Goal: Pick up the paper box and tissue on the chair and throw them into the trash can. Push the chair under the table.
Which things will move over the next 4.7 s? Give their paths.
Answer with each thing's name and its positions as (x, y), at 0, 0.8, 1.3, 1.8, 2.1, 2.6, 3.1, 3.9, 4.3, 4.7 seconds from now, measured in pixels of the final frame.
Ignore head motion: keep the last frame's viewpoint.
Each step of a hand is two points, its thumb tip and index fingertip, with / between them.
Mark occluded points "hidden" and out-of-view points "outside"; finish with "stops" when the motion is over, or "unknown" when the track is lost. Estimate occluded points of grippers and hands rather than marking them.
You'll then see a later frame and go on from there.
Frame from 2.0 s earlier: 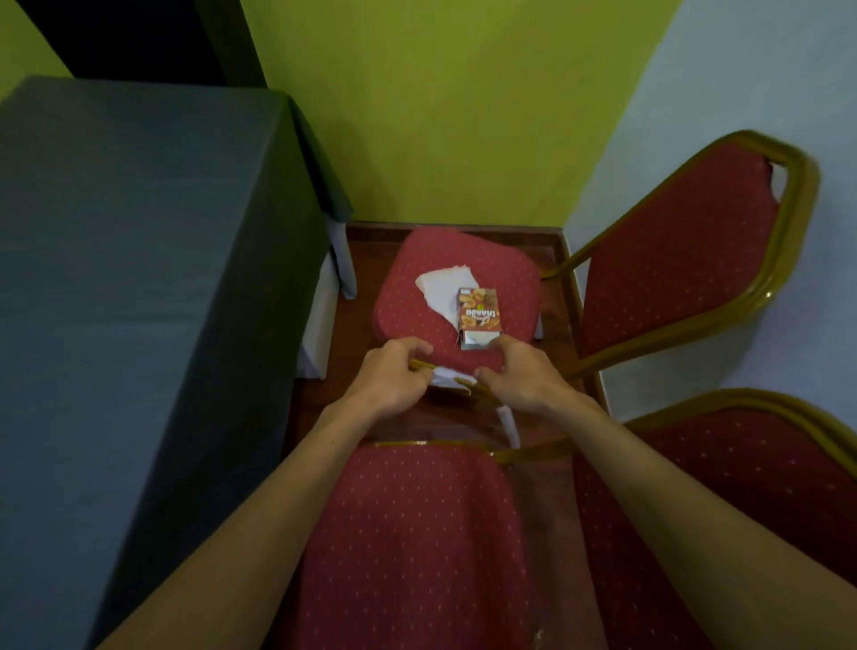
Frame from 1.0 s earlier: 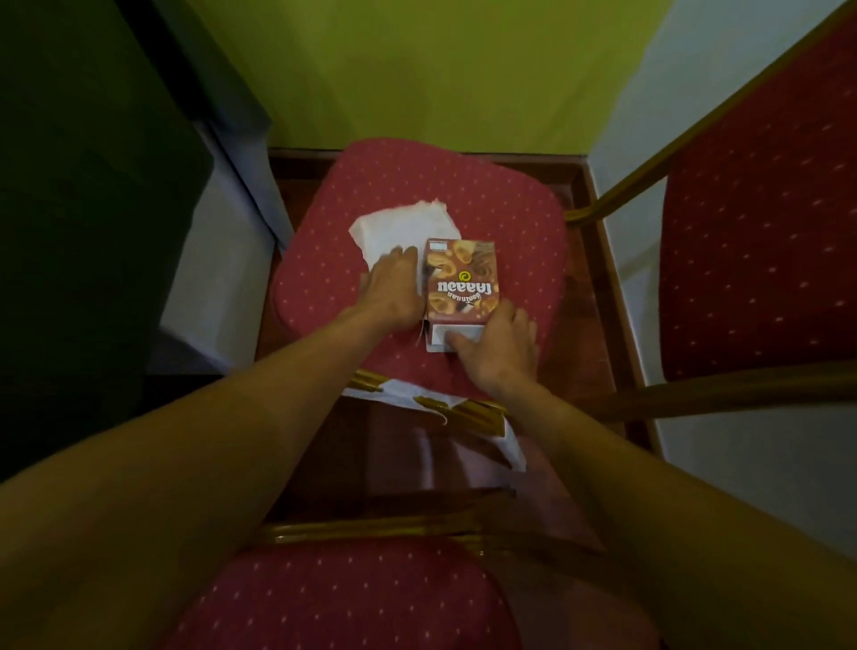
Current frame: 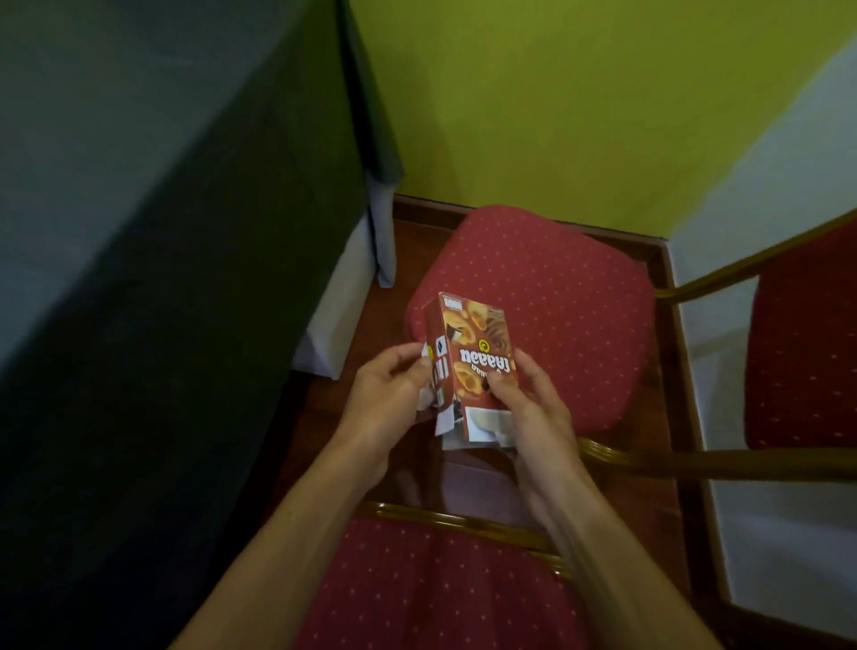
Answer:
brown snack box: (473, 369) hidden hidden hidden outside outside outside stops

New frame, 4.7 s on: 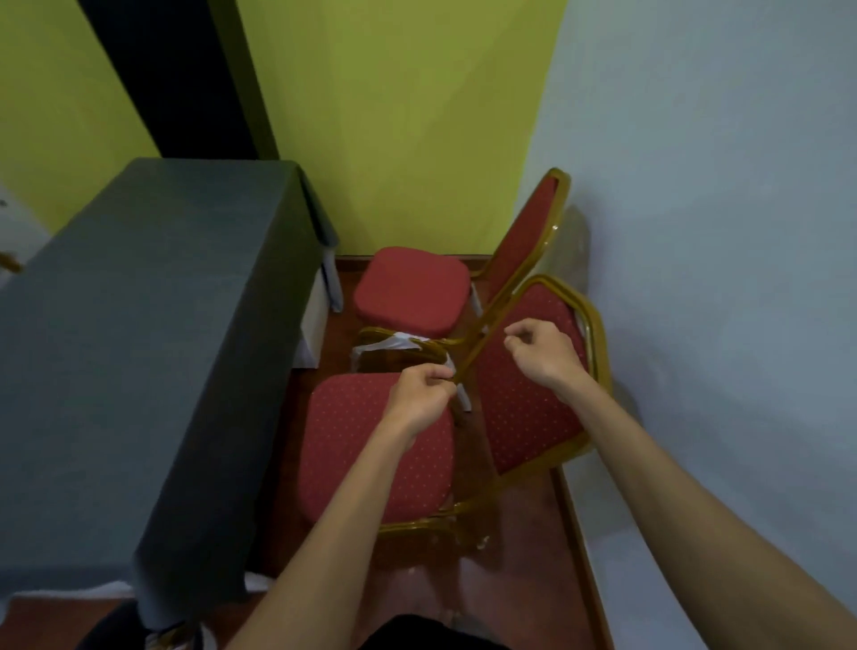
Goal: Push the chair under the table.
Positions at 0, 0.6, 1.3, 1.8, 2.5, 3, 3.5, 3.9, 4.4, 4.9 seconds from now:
red chair with gold frame: (395, 449) (390, 446) (360, 445) (321, 457) (323, 457) (317, 438) stops
red chair with gold frame: (420, 291) (420, 291) (420, 291) (420, 291) (420, 291) (420, 291) (444, 259) (441, 258) (411, 260) (383, 268)
left hand: (454, 382)/(457, 373) (609, 390)/(568, 380) (564, 420)/(514, 383) (507, 444)/(465, 401) (523, 349)/(485, 327) (554, 259)/(531, 240) (554, 227)/(538, 220) (560, 232)/(531, 213) (523, 227)/(494, 206) (488, 219)/(459, 201)
right hand: (509, 335)/(502, 333) (577, 326)/(578, 328) (521, 347)/(521, 342) (468, 364)/(471, 363) (499, 288)/(500, 292) (557, 215)/(559, 220) (560, 179)/(566, 194) (547, 193)/(548, 192) (507, 187)/(508, 184) (469, 180)/(470, 184)

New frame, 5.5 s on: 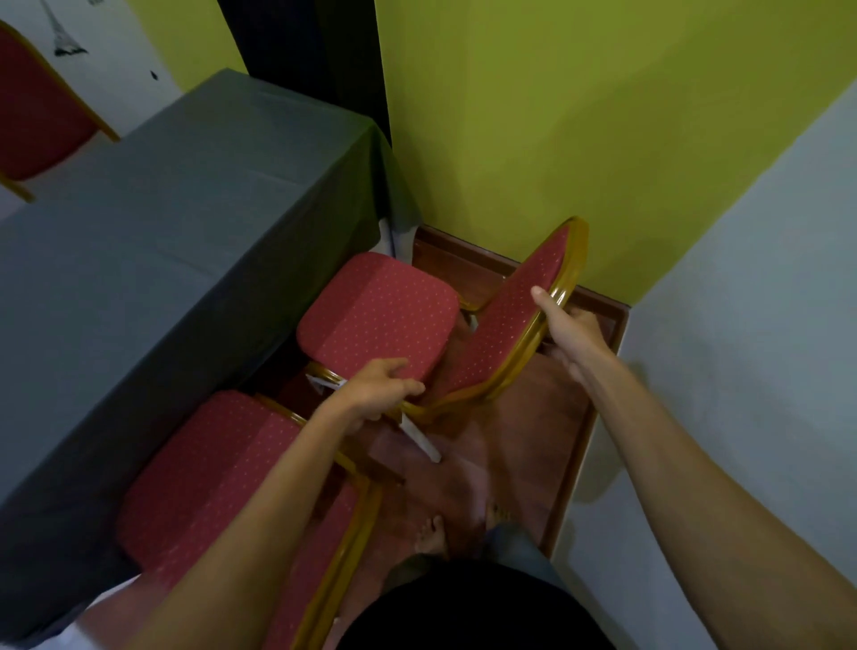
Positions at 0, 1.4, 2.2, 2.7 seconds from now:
red chair with gold frame: (221, 489) (238, 507) (268, 512) (270, 511)
red chair with gold frame: (390, 322) (361, 362) stops
left hand: (424, 383)/(407, 359) outside outside outside
right hand: (528, 290)/(531, 312) outside outside outside

